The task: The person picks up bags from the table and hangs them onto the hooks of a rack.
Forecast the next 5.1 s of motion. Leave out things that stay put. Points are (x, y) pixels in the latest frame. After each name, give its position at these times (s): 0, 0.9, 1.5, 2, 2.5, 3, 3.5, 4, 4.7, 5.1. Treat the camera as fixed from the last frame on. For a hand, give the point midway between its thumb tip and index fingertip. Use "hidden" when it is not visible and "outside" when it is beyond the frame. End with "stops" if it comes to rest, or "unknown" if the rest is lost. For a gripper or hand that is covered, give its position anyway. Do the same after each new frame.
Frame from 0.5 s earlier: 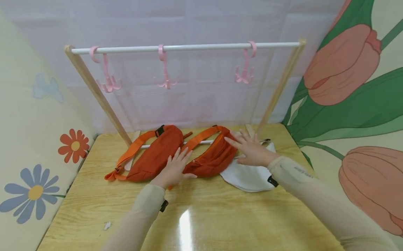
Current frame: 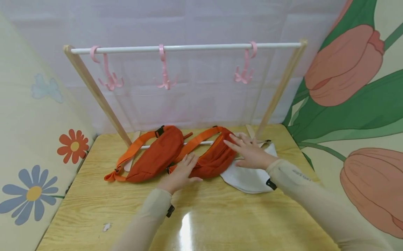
orange waist bag: (214, 158) (214, 158) (214, 158) (215, 155) (215, 148) (210, 142) (200, 136) (194, 134) (195, 131) (192, 129)
left hand: (201, 169) (206, 175) (205, 175) (203, 168) (205, 157) (203, 146) (196, 136) (190, 129) (185, 123) (181, 120)
right hand: (232, 153) (229, 157) (229, 160) (230, 160) (233, 160) (231, 161) (229, 163) (225, 168) (211, 172) (211, 176)

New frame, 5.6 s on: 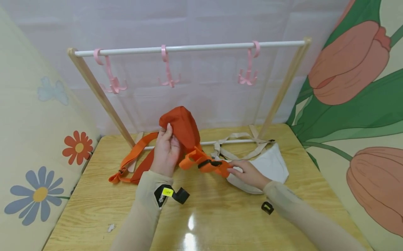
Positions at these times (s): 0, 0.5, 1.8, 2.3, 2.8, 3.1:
orange waist bag: (184, 130) (180, 136) (199, 151) (205, 159) (214, 161) (221, 161)
left hand: (169, 122) (160, 126) (165, 141) (170, 148) (178, 152) (186, 156)
right hand: (228, 171) (244, 157) (259, 134) (252, 125) (244, 119) (239, 115)

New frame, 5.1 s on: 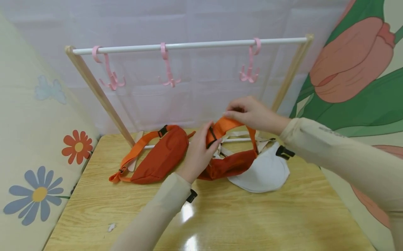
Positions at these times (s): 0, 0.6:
right hand: (228, 116) (232, 125)

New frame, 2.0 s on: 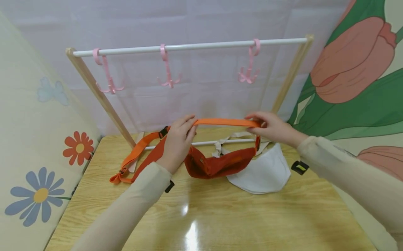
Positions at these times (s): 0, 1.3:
orange waist bag: (220, 165) (233, 159)
left hand: (200, 122) (209, 120)
right hand: (249, 125) (269, 100)

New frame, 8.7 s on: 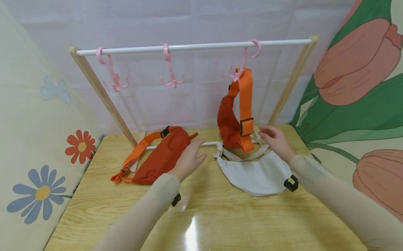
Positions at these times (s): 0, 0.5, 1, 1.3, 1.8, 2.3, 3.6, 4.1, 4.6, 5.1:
white waist bag: (256, 175) (256, 175) (256, 175) (256, 175) (256, 175) (256, 175) (242, 161) (233, 150) (225, 142) (224, 139)
left hand: (208, 148) (206, 149) (205, 154) (204, 156) (203, 157) (201, 161) (197, 163) unknown
right hand: (263, 132) (265, 135) (264, 144) (257, 152) (248, 162) (241, 180) (242, 163) (245, 147) (238, 135) (238, 130)

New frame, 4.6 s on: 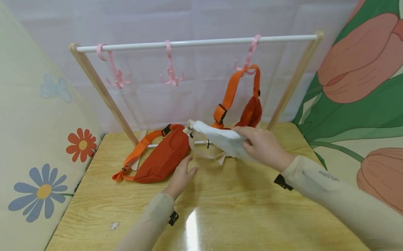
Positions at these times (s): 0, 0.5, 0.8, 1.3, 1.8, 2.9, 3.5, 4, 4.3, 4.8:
white waist bag: (228, 141) (227, 137) (224, 137) (222, 138) (228, 142) (243, 152) (237, 159) (227, 170) (212, 174) (192, 180)
left hand: (196, 162) (194, 158) (188, 155) (178, 143) (168, 140) (152, 126) (154, 113) (167, 109) (180, 107) (189, 106)
right hand: (241, 134) (241, 128) (240, 129) (242, 131) (250, 136) (265, 148) (254, 161) (243, 174) (236, 176) (228, 156)

